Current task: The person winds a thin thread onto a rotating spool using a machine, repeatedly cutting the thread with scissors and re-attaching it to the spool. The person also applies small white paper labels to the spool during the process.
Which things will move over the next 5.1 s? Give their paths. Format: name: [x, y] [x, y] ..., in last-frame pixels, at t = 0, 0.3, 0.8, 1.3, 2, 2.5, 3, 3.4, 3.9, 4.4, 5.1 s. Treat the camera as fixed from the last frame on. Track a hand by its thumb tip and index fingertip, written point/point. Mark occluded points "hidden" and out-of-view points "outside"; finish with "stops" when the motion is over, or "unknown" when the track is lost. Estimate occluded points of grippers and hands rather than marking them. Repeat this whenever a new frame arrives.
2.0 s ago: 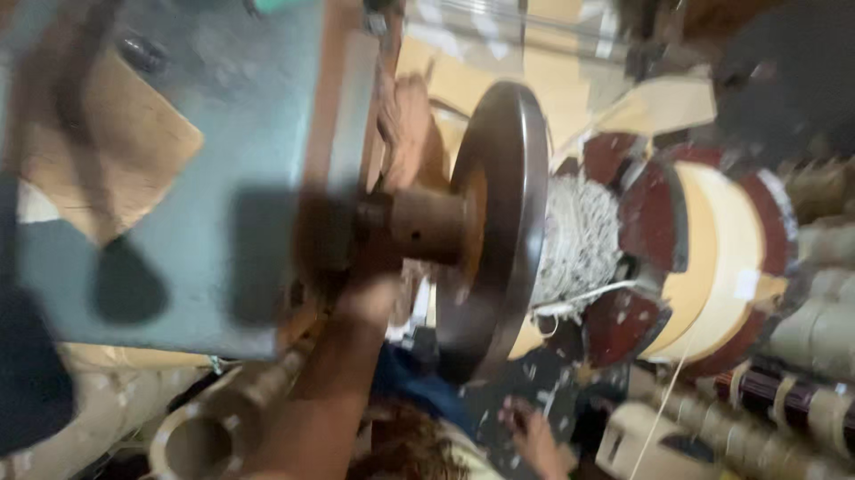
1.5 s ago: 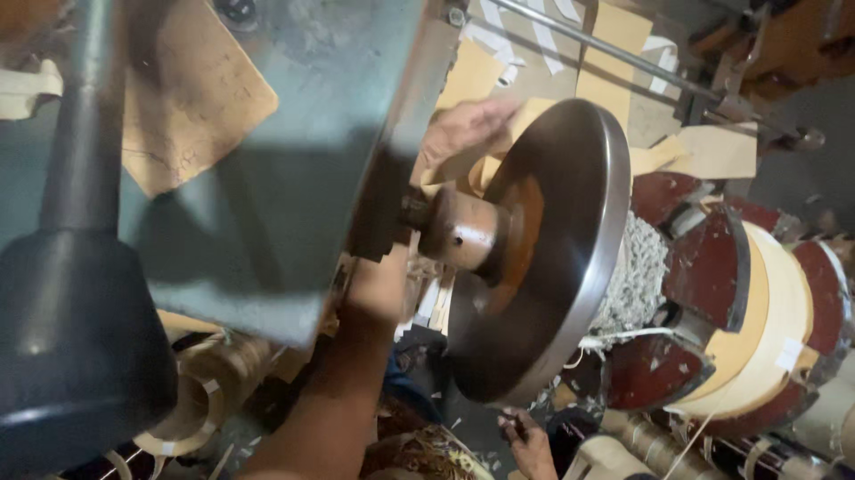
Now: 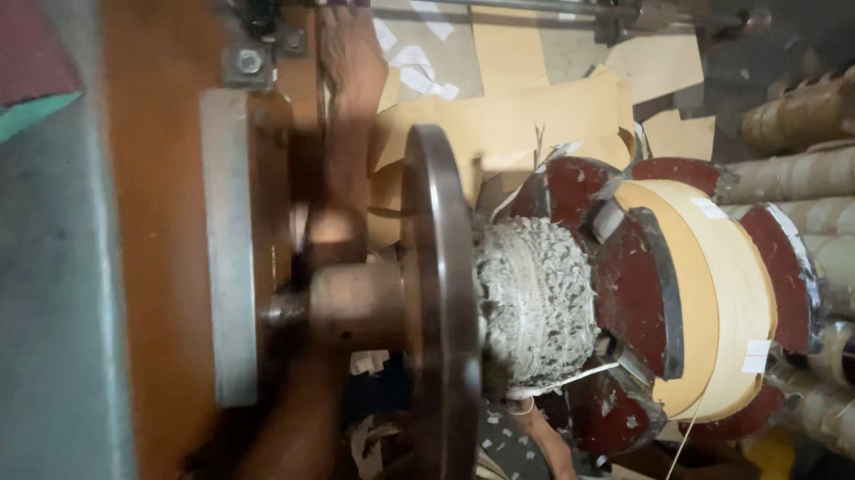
white paper label strip: hidden hidden hidden [319, 59] [472, 453] outside outside outside outside outside outside
left hand: [355, 176]/[336, 165] [366, 106]/[350, 98] [391, 41]/[381, 40] [330, 206]/[327, 206] [475, 447]/[485, 456] outside outside outside outside outside outside
right hand: [520, 401]/[526, 394] [519, 409]/[526, 402] [525, 411]/[534, 405] [522, 398]/[523, 384] [545, 473]/[537, 452] outside outside/[612, 473] outside outside outside outside

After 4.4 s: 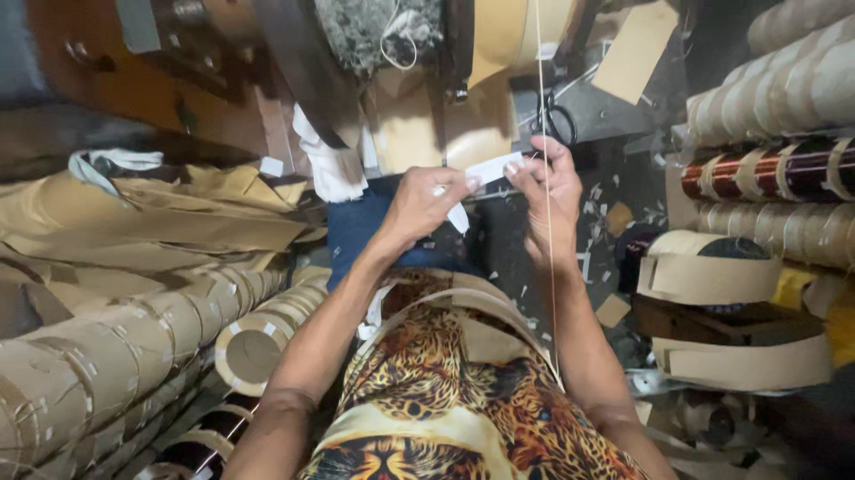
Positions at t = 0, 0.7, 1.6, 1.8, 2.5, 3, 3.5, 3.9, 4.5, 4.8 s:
spool with red flanges and tan paper: [514, 29] [514, 29] [497, 32] [494, 32] hidden hidden hidden hidden hidden hidden
thin cream thread: [546, 187] [546, 187] [521, 141] [524, 138] [509, 119] [534, 241] stops
white paper label strip: [492, 169] outside hidden hidden hidden hidden hidden hidden hidden hidden
white paper label strip: hidden hidden hidden hidden hidden [398, 185] [468, 194] [491, 194] [499, 202] [477, 217]
left hand: [478, 185]/[477, 184] [456, 53]/outside unknown
right hand: [511, 170]/[534, 138] outside [548, 270]/[534, 249] [548, 266]/[535, 246] [515, 214]/[505, 200] [500, 204]/[484, 193] [473, 198]/[467, 189] [499, 201]/[494, 193] [507, 202]/[519, 190] [489, 228]/[504, 208]

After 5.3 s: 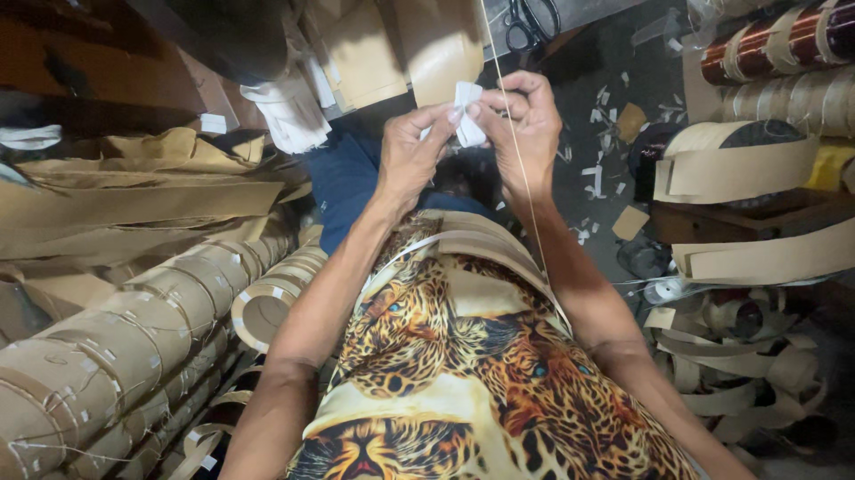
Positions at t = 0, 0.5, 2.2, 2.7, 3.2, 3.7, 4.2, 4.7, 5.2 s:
dark metal handwheel: [227, 37] [227, 37] hidden hidden hidden outside stops
thin cream thread: [514, 140] [514, 140] outside outside [481, 44] [486, 58] [469, 37] [477, 35] [496, 105]
white paper label strip: [466, 115] [464, 71] hidden hidden hidden hidden hidden hidden hidden
white paper label strip: hidden hidden hidden hidden hidden [374, 180] [402, 159] [404, 145] [440, 100]
left hand: [458, 117]/[468, 111] [447, 81]/[447, 72] unknown
right hand: [476, 108]/[506, 82] [483, 63]/[514, 18] [506, 48]/[499, 11] [478, 93]/[467, 60] [522, 208]/[509, 186] [519, 199]/[505, 179] [512, 187]/[499, 170] [518, 154]/[488, 135] [456, 71]/[449, 66]

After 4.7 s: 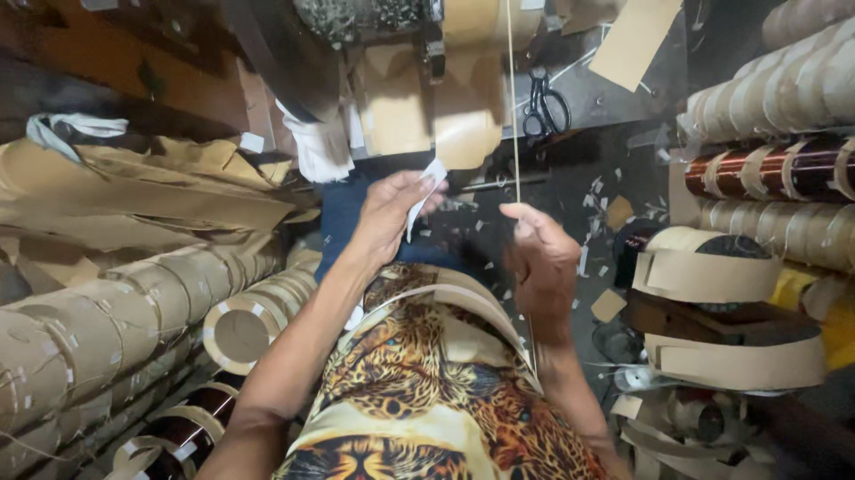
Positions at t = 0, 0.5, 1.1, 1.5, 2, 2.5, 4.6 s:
thin cream thread: [514, 120] [522, 180] [522, 180] [522, 180] [522, 180] [522, 180] [505, 80]
white paper label strip: [425, 193] [467, 162] [468, 177] [467, 172] [473, 137] outside hidden
left hand: [432, 176]/[438, 175] [452, 178]/[453, 163] [452, 158]/[459, 159] [459, 165]/[464, 161] [459, 128]/[448, 121] [465, 24]/outside unknown
right hand: [533, 223]/[508, 201] [486, 140]/[480, 135] [480, 172]/[509, 135] [475, 168]/[510, 133] [492, 140]/[518, 111] outside [514, 211]/[504, 188]

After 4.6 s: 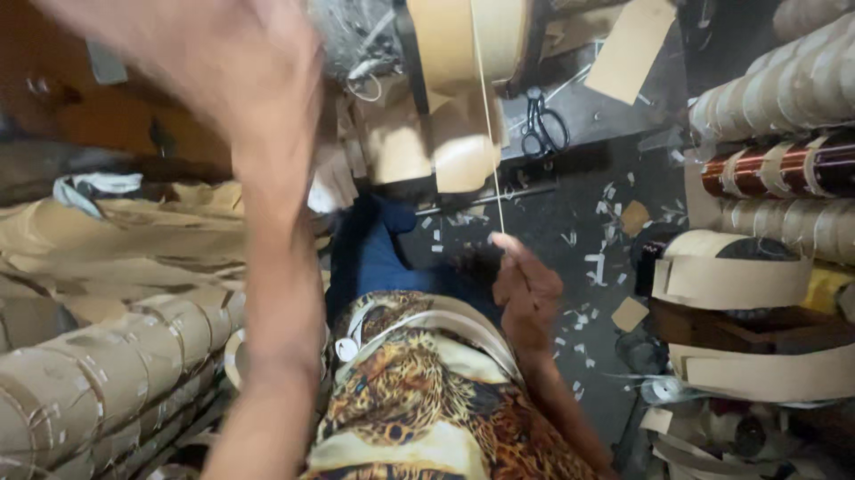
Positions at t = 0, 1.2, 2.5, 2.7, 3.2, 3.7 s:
spool with red flanges and tan paper: hidden outside [466, 24] [469, 22] [456, 30] [445, 24]
dark metal handwheel: hidden outside [242, 46] [238, 41] [232, 45] [220, 67]
thin cream thread: [490, 147] [529, 119] [487, 148] [493, 163] [485, 172] [483, 181]
right hand: [508, 260]/[498, 238] outside [509, 279]/[502, 252] [511, 289]/[502, 261] [505, 303]/[499, 276] [508, 300]/[501, 274]

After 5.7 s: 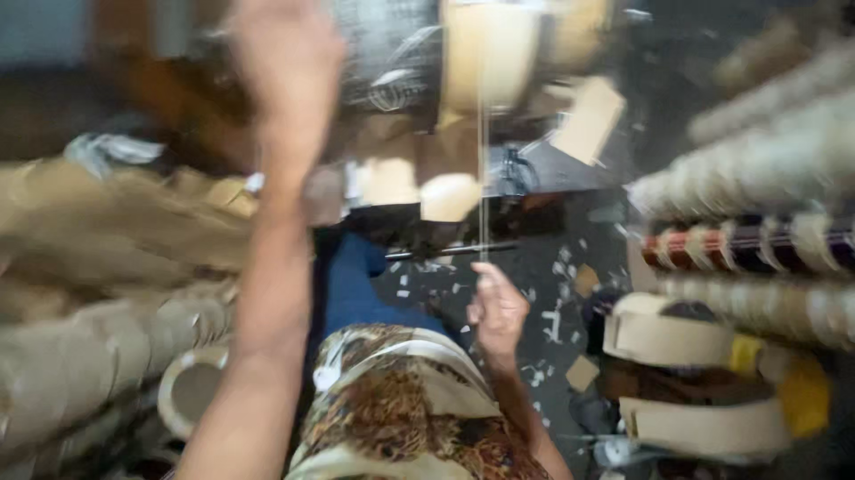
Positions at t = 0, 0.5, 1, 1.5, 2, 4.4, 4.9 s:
spool with red flanges and tan paper: hidden [493, 58] [481, 73] [482, 76] [477, 72] [450, 98] hidden
dark metal handwheel: hidden [293, 52] [295, 73] [300, 79] [285, 97] stops
thin cream thread: [482, 180] [488, 169] [482, 183] [490, 179] [489, 188] [474, 157] [477, 166]
right hand: [492, 280]/[483, 266] [498, 279]/[483, 263] [493, 289]/[478, 274] [500, 285]/[485, 273] [501, 278]/[484, 268] [501, 256]/[486, 242] [495, 250]/[491, 227]

